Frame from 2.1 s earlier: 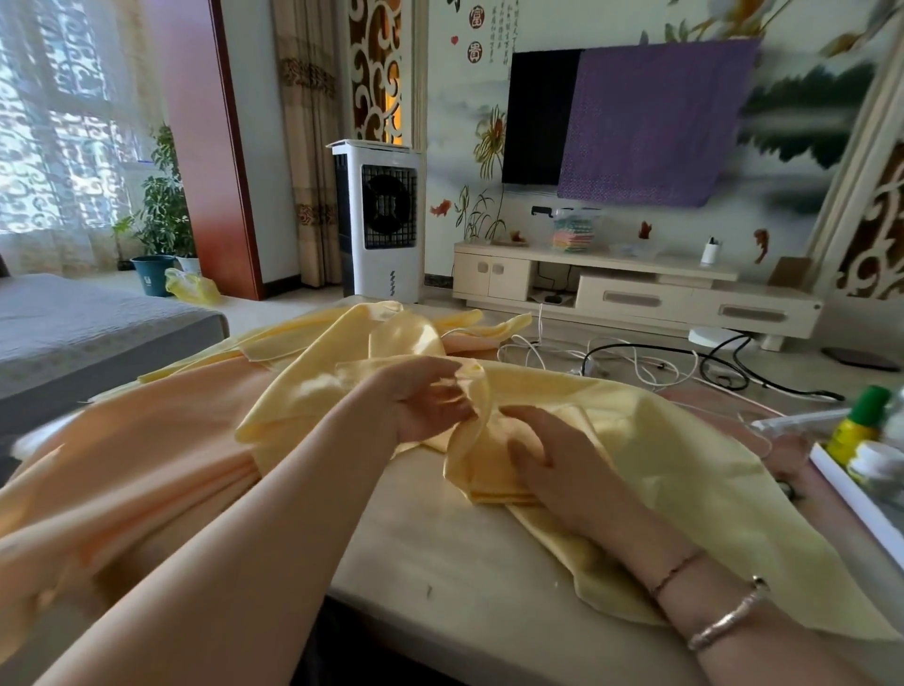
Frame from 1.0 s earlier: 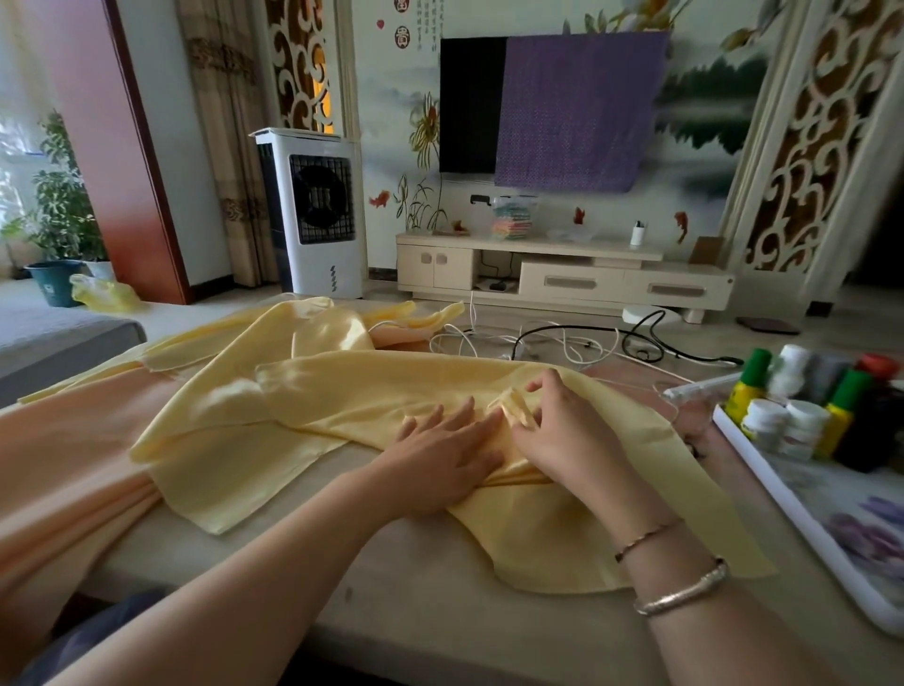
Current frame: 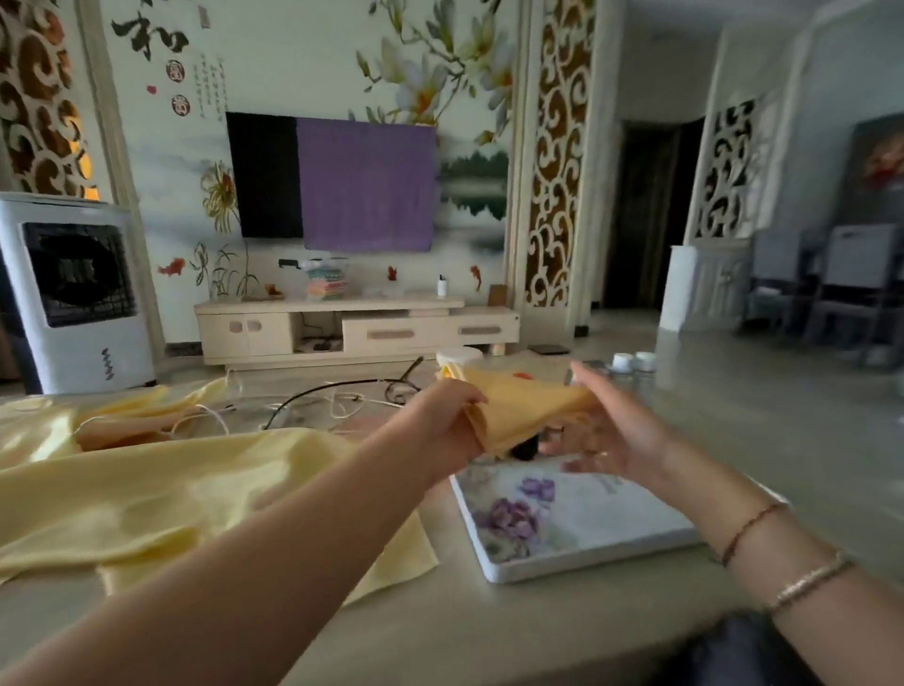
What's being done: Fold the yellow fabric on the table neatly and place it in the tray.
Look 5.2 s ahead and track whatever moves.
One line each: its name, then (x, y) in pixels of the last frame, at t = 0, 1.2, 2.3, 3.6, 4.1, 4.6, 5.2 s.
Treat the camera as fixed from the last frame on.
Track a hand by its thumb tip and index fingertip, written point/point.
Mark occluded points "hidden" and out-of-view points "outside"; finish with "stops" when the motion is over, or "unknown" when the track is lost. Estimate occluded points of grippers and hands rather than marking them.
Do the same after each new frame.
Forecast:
yellow satin cloth: (517, 407) (692, 486) (694, 493) (677, 485) hidden hidden hidden
yellow satin cloth: (212, 495) (212, 495) (212, 495) (212, 495) (178, 525) (174, 523) (177, 451)
pink and white packet: hidden (656, 431) (647, 421) (610, 447) stops
left hand: (492, 406)/(505, 389) (645, 460)/(642, 437) (651, 459)/(636, 443) (315, 463)/(326, 461) (185, 515)/(193, 502) (221, 603)/(239, 546) (102, 415)/(149, 420)
right hand: (562, 366)/(546, 401) (708, 474)/(670, 447) (669, 460)/(649, 438) (367, 465)/(375, 446) (236, 520)/(250, 496) (243, 641)/(247, 575) (292, 346)/(294, 353)

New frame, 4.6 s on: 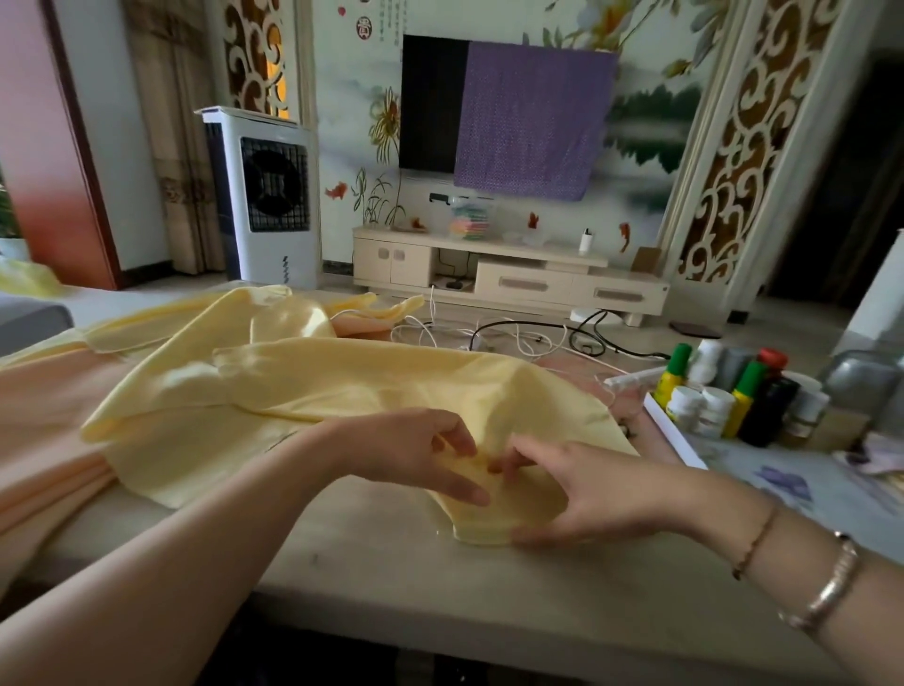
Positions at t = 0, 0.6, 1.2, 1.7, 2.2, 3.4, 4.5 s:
yellow satin cloth: (487, 417) (491, 355) (440, 419) (465, 244) (468, 366) (450, 463) (412, 461)
left hand: (490, 498)/(482, 452) (411, 305)/(443, 318) (314, 361)/(306, 370) (332, 166)/(364, 135) (313, 349)/(325, 366) (311, 377)/(301, 376) (286, 370)/(291, 337)
right hand: (508, 538)/(503, 480) (583, 269)/(578, 276) (603, 384)/(595, 396) (592, 210)/(568, 154) (620, 395)/(611, 390) (564, 376)/(571, 387) (483, 373)/(466, 355)

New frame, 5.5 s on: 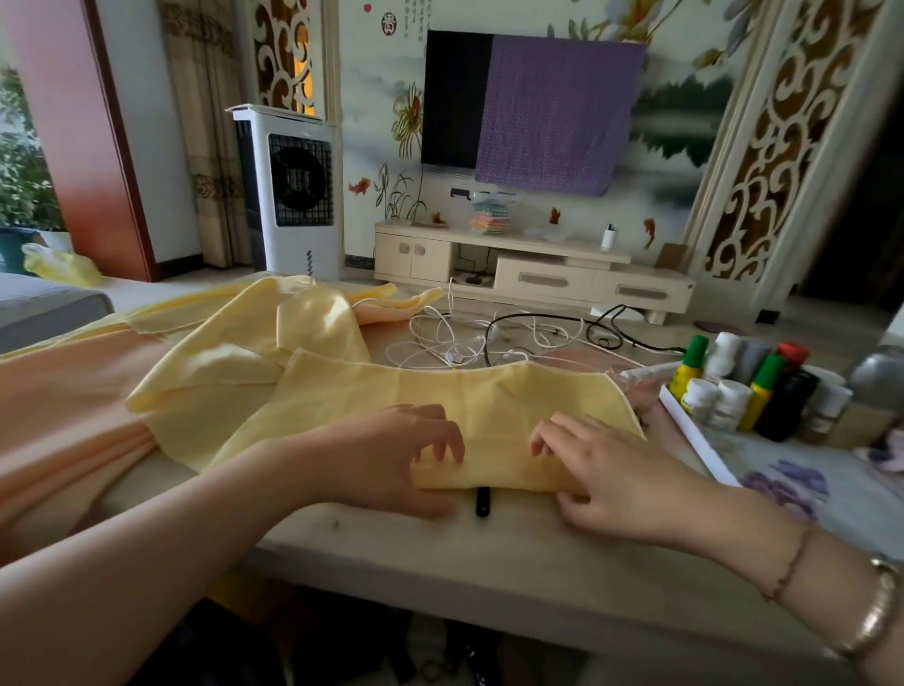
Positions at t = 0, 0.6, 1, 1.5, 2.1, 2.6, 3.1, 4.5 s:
yellow satin cloth: (473, 424) (478, 423) (444, 438) (445, 431) (429, 422) (397, 418) (406, 427) (349, 436)
left hand: (457, 510)/(466, 459) (367, 407)/(372, 413) (330, 410)/(325, 413) (357, 388)/(372, 360) (512, 445)/(502, 381) (509, 447)/(491, 406) (394, 380)/(379, 396) (326, 423)/(317, 410)
right hand: (545, 494)/(527, 450) (617, 432)/(614, 442) (581, 399)/(582, 408) (560, 405)/(557, 396) (562, 380)/(582, 382) (482, 337)/(484, 350) (420, 363)/(434, 378) (377, 452)/(373, 400)

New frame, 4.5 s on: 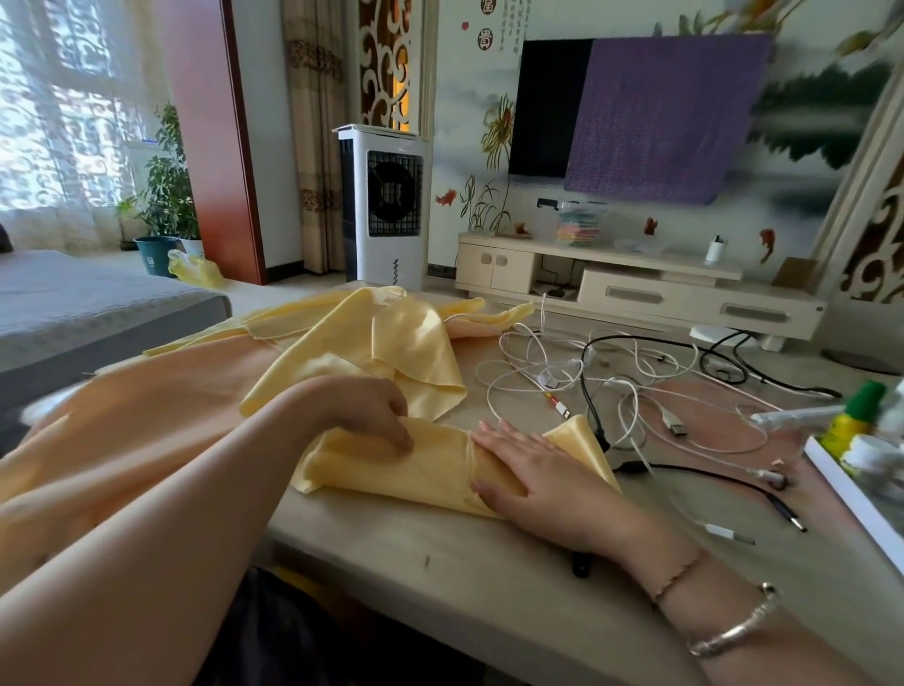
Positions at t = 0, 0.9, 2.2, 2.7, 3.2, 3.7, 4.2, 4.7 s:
yellow satin cloth: (445, 464) (548, 471) outside outside outside outside hidden hidden
left hand: (417, 442)/(408, 427) (539, 381)/(534, 392) outside outside outside outside (467, 381)/(486, 385) (399, 389)/(410, 384)
right hand: (469, 481)/(465, 422) (577, 379)/(595, 387) outside outside outside outside (577, 405)/(573, 388) (442, 416)/(440, 396)

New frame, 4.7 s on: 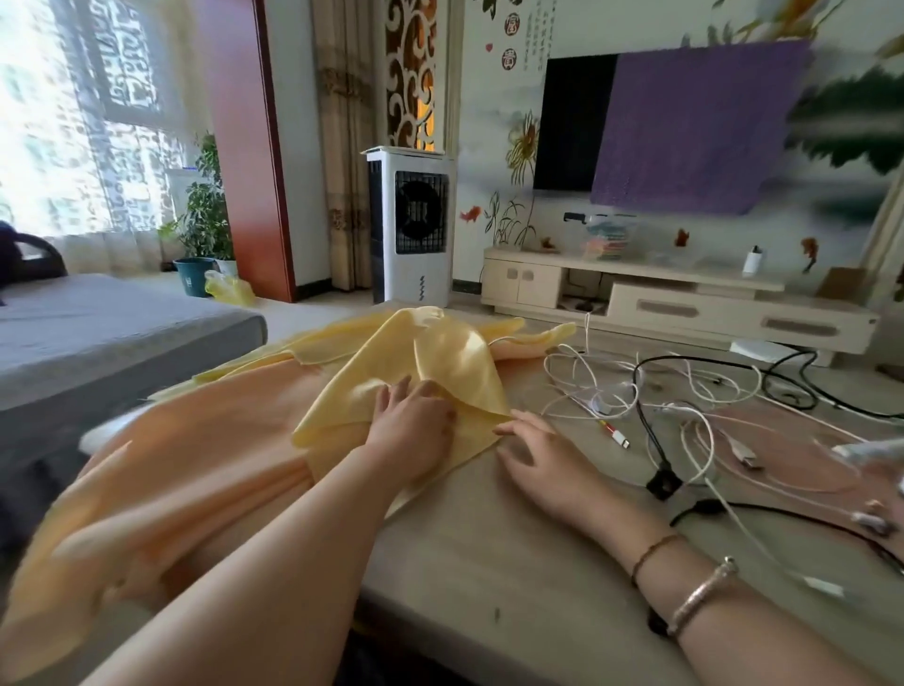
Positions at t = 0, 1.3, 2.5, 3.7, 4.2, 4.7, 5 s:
yellow satin cloth: (410, 389) (599, 434) (639, 486) (642, 466) (625, 482) (649, 423) (636, 296)
left hand: (449, 416)/(458, 410) (571, 399)/(566, 383) (476, 359)/(470, 374) (513, 416)/(526, 437) (568, 490)/(516, 397) (585, 377)/(581, 390) (572, 284)/(573, 276)
right hand: (495, 446)/(490, 424) (617, 395)/(609, 373) (825, 493)/(815, 475) (872, 497)/(875, 494) (777, 559)/(741, 442) (759, 409)/(758, 419) (757, 296)/(786, 290)

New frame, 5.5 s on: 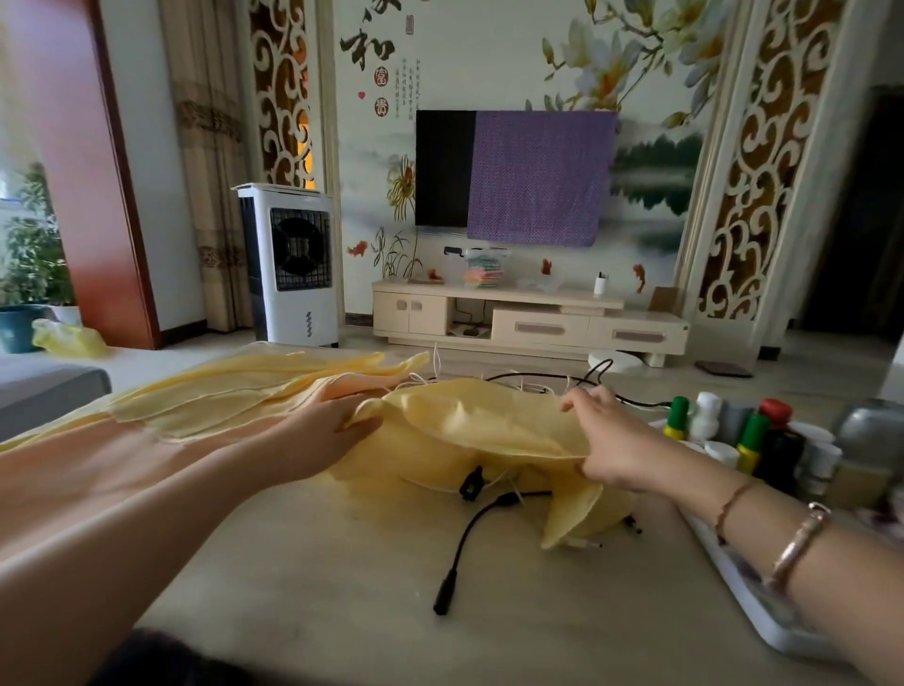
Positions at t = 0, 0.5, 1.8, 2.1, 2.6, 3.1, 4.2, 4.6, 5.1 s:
yellow satin cloth: (480, 431) (498, 476) (438, 512) (414, 521) (410, 521) (430, 517) (427, 485) (424, 516) (425, 497)
left hand: (381, 416)/(397, 405) (382, 426)/(386, 436) (336, 457)/(333, 444) (307, 461)/(290, 433) (299, 462)/(289, 428) (338, 443)/(344, 414) (373, 516)/(395, 518) (327, 505)/(329, 494) (312, 470)/(325, 454)
right hand: (589, 460)/(556, 406) (604, 450)/(605, 465) (514, 410)/(514, 403) (463, 433)/(455, 434) (479, 437)/(479, 436) (485, 438)/(487, 429) (556, 477)/(557, 496) (548, 477)/(554, 479) (536, 464)/(541, 454)

